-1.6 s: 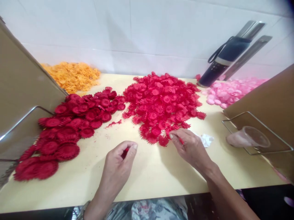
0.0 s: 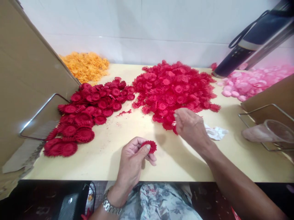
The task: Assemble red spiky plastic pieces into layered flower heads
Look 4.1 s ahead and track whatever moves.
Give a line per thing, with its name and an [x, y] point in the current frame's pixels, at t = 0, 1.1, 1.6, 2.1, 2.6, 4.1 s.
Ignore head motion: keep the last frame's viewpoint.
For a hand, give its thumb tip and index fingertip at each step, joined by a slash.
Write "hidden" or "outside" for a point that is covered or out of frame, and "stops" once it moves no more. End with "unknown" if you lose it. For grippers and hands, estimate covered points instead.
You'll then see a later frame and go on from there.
stack of red spiky petal pieces: [149, 147] [157, 137] [156, 140] [150, 141] [153, 137] [155, 139]
left hand: [153, 144]/[150, 147] [156, 133]/[159, 140] [163, 138]/[160, 138] [152, 133]/[152, 142] [149, 134]/[150, 133] [156, 137]/[155, 142]
right hand: [176, 118]/[171, 121] [159, 134]/[159, 139] [164, 131]/[160, 132] [160, 135]/[158, 136] [154, 138]/[151, 135] [160, 129]/[158, 134]

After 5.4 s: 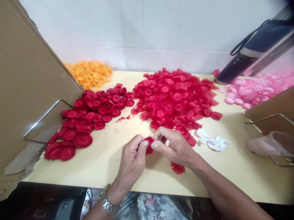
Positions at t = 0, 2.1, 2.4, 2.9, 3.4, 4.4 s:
stack of red spiky petal pieces: [149, 145] [133, 143] [139, 144] [143, 152] [147, 152] [146, 158]
red spiky petal piece: [178, 167] hidden [189, 125] hidden hidden hidden
left hand: [149, 141]/[147, 153] [139, 141]/[134, 142] [147, 143]/[145, 141] [147, 141]/[144, 153] [153, 148]/[153, 152] [153, 152]/[153, 156]

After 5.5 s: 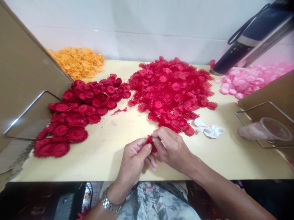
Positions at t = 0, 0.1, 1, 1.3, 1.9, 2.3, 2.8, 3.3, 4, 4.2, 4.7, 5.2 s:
left hand: [155, 143]/[156, 148] [155, 143]/[156, 147] [156, 141]/[153, 147] [152, 138]/[149, 150] [159, 145]/[159, 148] [155, 138]/[157, 151] [158, 145]/[159, 149] [153, 137]/[154, 150] [155, 146]/[160, 147] [154, 145]/[160, 153] [155, 145]/[157, 149] [153, 143]/[152, 146]
right hand: [156, 138]/[154, 144] [156, 138]/[152, 142] [173, 119]/[173, 126] [177, 118]/[174, 117] [158, 138]/[156, 143] [157, 143]/[155, 145] [180, 116]/[177, 115] [156, 148]/[155, 150] [159, 144]/[155, 147] [154, 146]/[157, 146] [157, 145]/[153, 147] [158, 145]/[158, 151]

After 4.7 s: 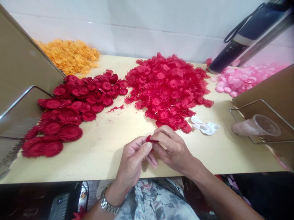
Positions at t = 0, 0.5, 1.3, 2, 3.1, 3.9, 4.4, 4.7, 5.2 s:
stack of red spiky petal pieces: [151, 142] [150, 146] [147, 147] [153, 141] [150, 145] [146, 146] [148, 143] [141, 142] [142, 139]
left hand: [153, 142]/[155, 146] [151, 140]/[150, 143] [148, 135]/[147, 146] [154, 139]/[151, 146] [151, 142]/[151, 148] [142, 135]/[147, 149] [145, 141]/[147, 147] [141, 140]/[143, 146] [146, 130]/[140, 143]
right hand: [154, 142]/[150, 145] [155, 143]/[155, 148] [152, 144]/[155, 154] [159, 134]/[161, 144] [162, 132]/[163, 140] [148, 144]/[150, 145] [158, 133]/[159, 139] [180, 115]/[179, 117] [153, 131]/[156, 134]

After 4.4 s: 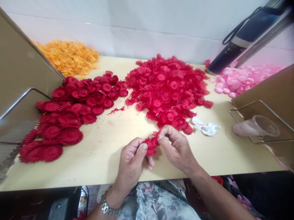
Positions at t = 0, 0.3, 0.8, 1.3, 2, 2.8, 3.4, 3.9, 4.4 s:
stack of red spiky petal pieces: [151, 146] [144, 145] [145, 142] [155, 143] [158, 146] [158, 141] [160, 140] [155, 142] [154, 146]
left hand: [147, 144]/[150, 150] [144, 143]/[145, 148] [149, 133]/[142, 146] [159, 139]/[157, 144] [157, 134]/[158, 148] [160, 137]/[156, 144] [154, 137]/[157, 149] [157, 138]/[153, 145] [152, 137]/[154, 151]
right hand: [160, 135]/[161, 141] [181, 116]/[180, 118] [156, 134]/[159, 137] [185, 116]/[182, 121] [157, 145]/[162, 148] [182, 120]/[178, 120] [170, 131]/[171, 139] [178, 126]/[173, 123] [158, 145]/[160, 149]

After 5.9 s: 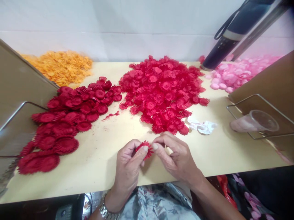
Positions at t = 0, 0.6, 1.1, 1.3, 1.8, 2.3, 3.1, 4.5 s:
stack of red spiky petal pieces: [145, 150] [149, 148] [142, 149] [141, 149] [145, 151] [139, 153] [148, 150] [143, 149]
left hand: [147, 145]/[145, 153] [143, 145]/[147, 158] [144, 148]/[144, 149] [142, 144]/[141, 151] [140, 145]/[146, 159] [138, 146]/[144, 153] [146, 147]/[149, 154] [141, 149]/[145, 157]
right hand: [155, 145]/[153, 150] [154, 143]/[155, 152] [175, 125]/[172, 123] [167, 134]/[162, 136] [150, 148]/[149, 152] [173, 128]/[173, 132] [152, 148]/[150, 153] [149, 146]/[146, 151]

